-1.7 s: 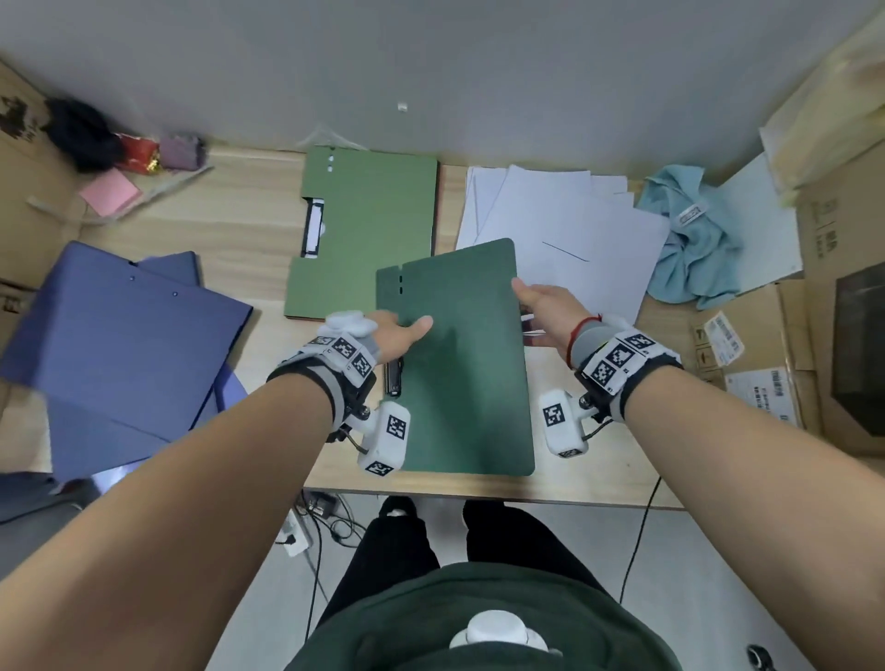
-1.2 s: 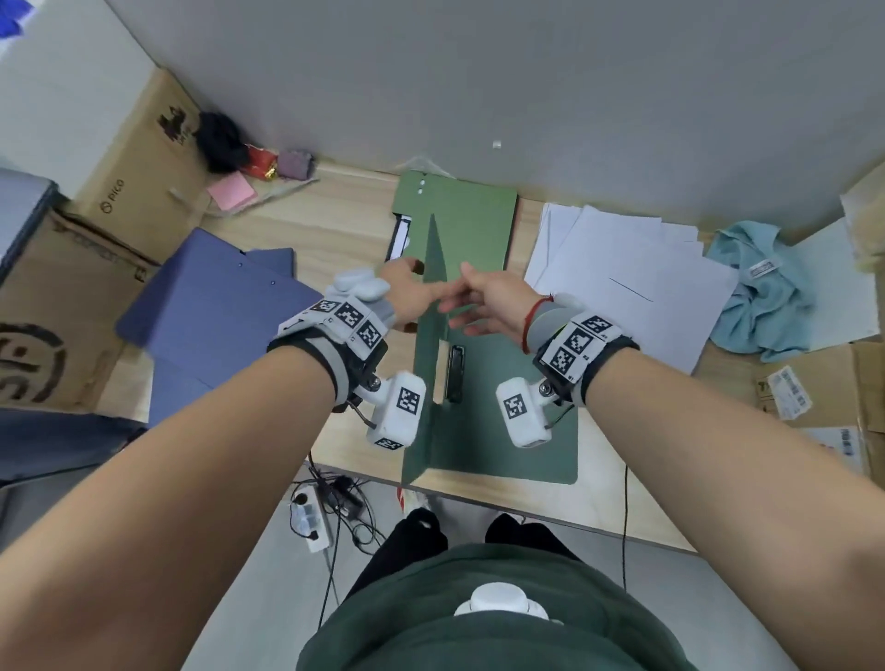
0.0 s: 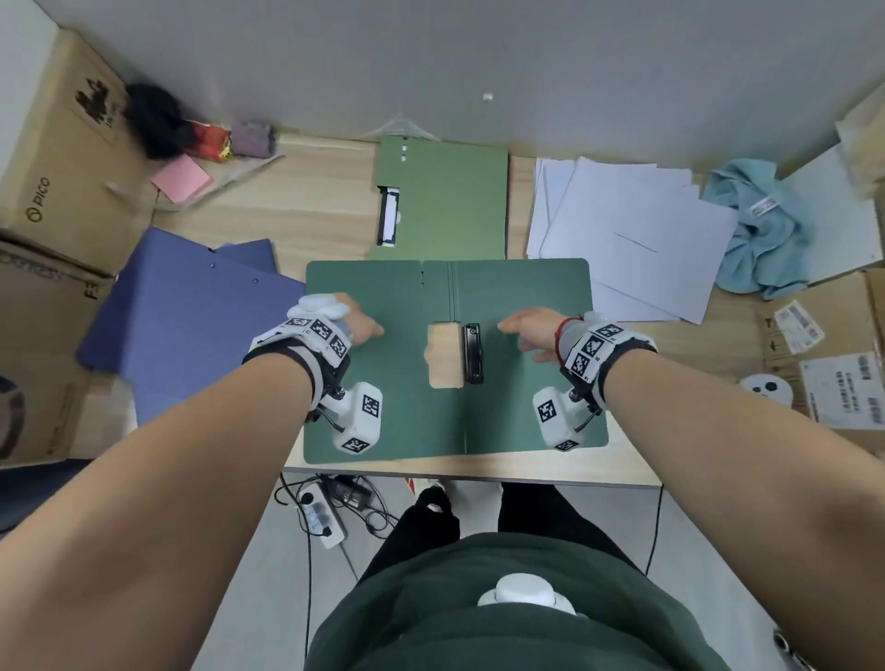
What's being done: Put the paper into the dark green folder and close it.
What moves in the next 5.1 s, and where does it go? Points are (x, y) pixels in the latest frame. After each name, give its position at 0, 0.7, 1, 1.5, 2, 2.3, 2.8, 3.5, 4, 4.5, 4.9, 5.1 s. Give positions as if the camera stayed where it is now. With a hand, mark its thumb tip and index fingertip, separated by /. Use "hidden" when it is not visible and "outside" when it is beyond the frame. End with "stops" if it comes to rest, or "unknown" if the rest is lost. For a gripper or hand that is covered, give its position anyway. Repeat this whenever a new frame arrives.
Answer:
white paper with a black line: (636, 242) (636, 242) (624, 245) (622, 250) (638, 211) (559, 169) (528, 242) (543, 251) (528, 286) (547, 338) (537, 344) (539, 342)
left hand: (379, 325)/(350, 318) (554, 282)/(533, 258) (556, 291)/(537, 265) (567, 281)/(539, 261) (554, 265)/(519, 251) (548, 226)/(502, 230) (481, 233)/(465, 212) (489, 264)/(476, 257) (477, 273)/(462, 280) (488, 349)/(465, 347) (477, 358)/(462, 353) (481, 354)/(463, 353)
right hand: (498, 324)/(505, 326) (639, 225)/(656, 208) (638, 224)/(661, 193) (656, 224)/(663, 220) (692, 167)/(687, 168) (626, 174)/(623, 176) (577, 251)/(581, 223) (591, 263)/(592, 243) (563, 285)/(579, 292) (582, 338)/(614, 334) (573, 345)/(605, 336) (574, 342)/(606, 339)

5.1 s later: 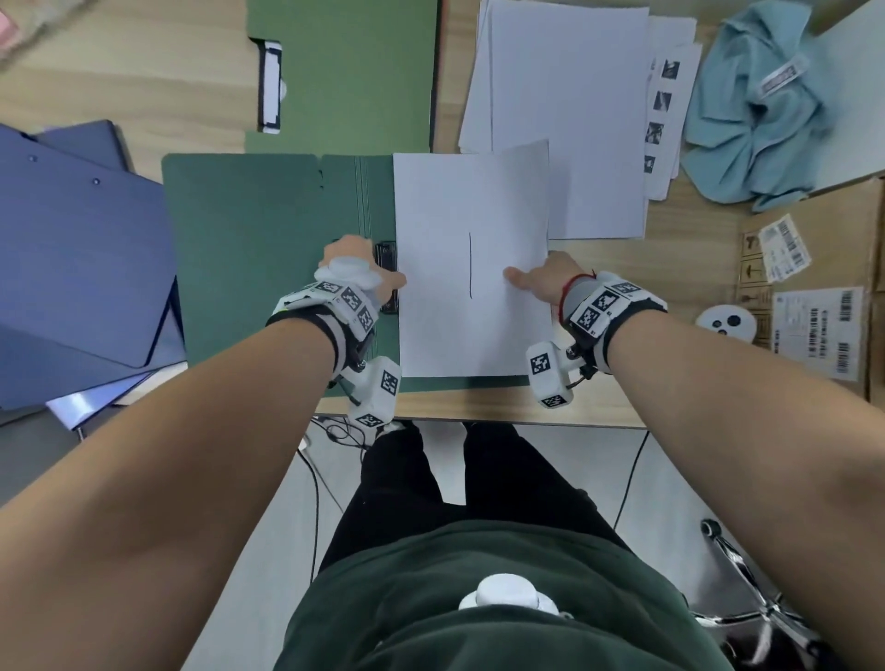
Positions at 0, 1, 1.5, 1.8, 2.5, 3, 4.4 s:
dark green folder: (359, 270) (359, 270) (359, 270) (359, 270) (359, 270) (359, 270) (287, 303)
white paper with a black line: (470, 264) (450, 267) stops
left hand: (395, 279)/(373, 278) (390, 278)/(381, 277) (393, 271)/(381, 279) (396, 276)/(384, 282) (392, 282)/(372, 280) (399, 275)/(366, 275) (218, 46)/(233, 156)
right hand: (508, 265)/(553, 260) (491, 266)/(534, 263) (488, 270)/(533, 271) (488, 270)/(532, 270) (493, 267)/(534, 261) (522, 277)/(545, 278) (309, 179)/(342, 209)

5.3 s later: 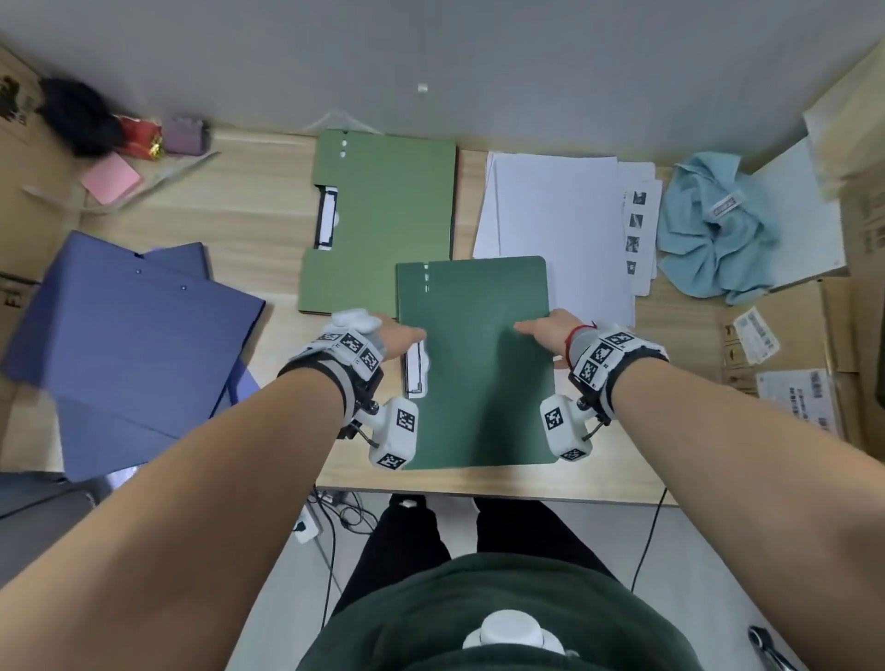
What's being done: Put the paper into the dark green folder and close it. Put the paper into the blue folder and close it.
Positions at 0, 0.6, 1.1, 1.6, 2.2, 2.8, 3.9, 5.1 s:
dark green folder: (477, 362) (455, 299) (362, 214) (367, 203) (361, 199) (371, 211) stops
blue folder: (135, 336) (135, 336) (135, 336) (135, 336) (135, 336) (157, 335) (302, 300) (429, 195)
left hand: (430, 331)/(399, 349) (408, 269)/(382, 305) (319, 247)/(299, 239) (332, 256)/(318, 229) (340, 253)/(329, 241) (201, 294)/(180, 303) (238, 260)/(210, 188) (366, 217)/(378, 167)
right hand: (508, 325)/(532, 328) (514, 253)/(509, 256) (407, 208)/(434, 219) (400, 222)/(451, 215) (398, 217)/(440, 221) (256, 242)/(275, 227) (275, 212)/(266, 213) (526, 206)/(524, 202)

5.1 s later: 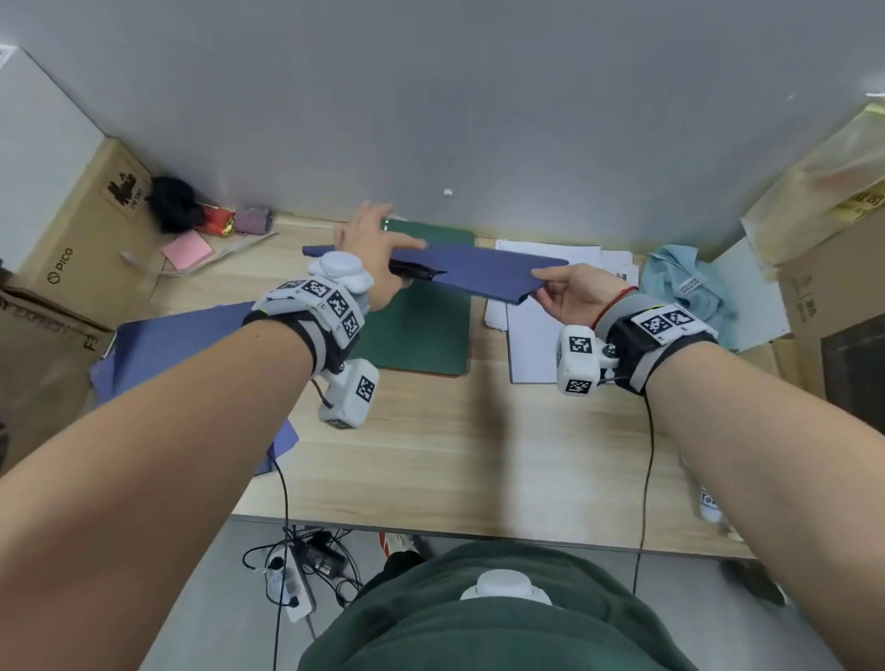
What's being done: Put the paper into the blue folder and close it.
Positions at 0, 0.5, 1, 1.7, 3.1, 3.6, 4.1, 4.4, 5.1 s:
blue folder: (449, 270) (461, 272) (484, 338) (471, 394) (410, 402) stops
left hand: (409, 280)/(420, 245) (430, 307)/(423, 295) (432, 367)/(420, 336) (438, 426)/(410, 414) (322, 355)/(313, 343) (296, 358)/(275, 332) (470, 337)/(464, 322) (490, 349)/(484, 324) (493, 347)/(490, 323)
right hand: (532, 275)/(531, 272) (516, 315)/(513, 297) (530, 353)/(533, 349) (524, 404)/(528, 396) (413, 374)/(425, 377) (455, 394)/(472, 401) (569, 324)/(580, 335) (585, 323)/(619, 317) (593, 311)/(605, 313)

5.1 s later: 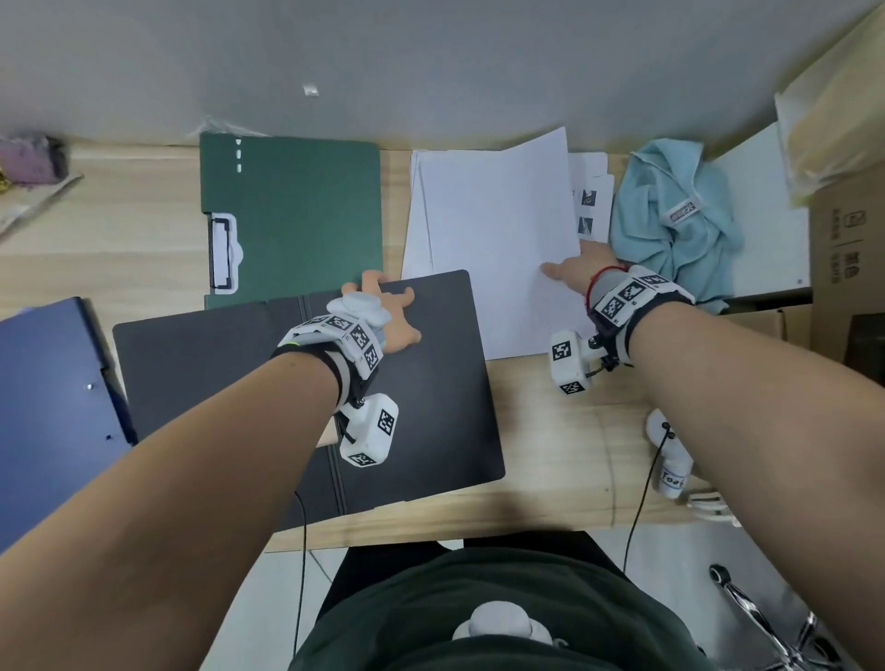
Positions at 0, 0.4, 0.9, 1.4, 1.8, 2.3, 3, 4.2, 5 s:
blank white paper: (505, 249) (523, 189) (340, 178) (331, 289) (358, 290) (371, 277) (437, 358) (430, 361) (412, 380)
left hand: (414, 329)/(412, 289) (417, 333)/(392, 283) (306, 278)/(276, 239) (251, 302)/(229, 260) (269, 292)/(258, 268) (284, 289)/(276, 292) (358, 394)/(339, 388) (340, 410)/(336, 393) (350, 410)/(344, 403)
right hand: (547, 261)/(566, 255) (579, 216)/(581, 196) (443, 252)/(444, 217) (373, 308)/(395, 269) (399, 303)/(419, 263) (427, 286)/(433, 267) (475, 358)/(495, 353) (463, 369)/(472, 365) (431, 383)/(466, 365)

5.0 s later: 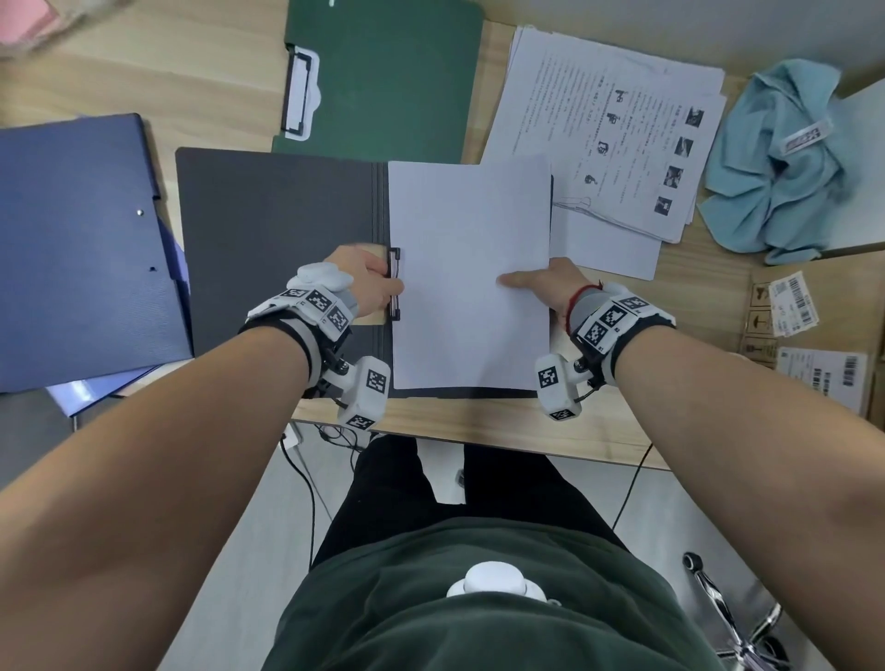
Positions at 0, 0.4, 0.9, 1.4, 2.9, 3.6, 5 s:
blue folder: (366, 274) (366, 274) (366, 274) (366, 274) (318, 282) (409, 305) (375, 103)
left hand: (408, 285)/(398, 283) (411, 285)/(390, 286) (407, 286)/(387, 284) (412, 282)/(386, 285) (236, 256)/(175, 272) (410, 159)/(406, 185) (300, 162)/(248, 155)
right hand: (494, 276)/(525, 274) (492, 280)/(532, 275) (520, 302)/(548, 311) (524, 304)/(553, 303) (375, 295)/(399, 254) (443, 141)/(453, 174) (456, 157)/(450, 142)

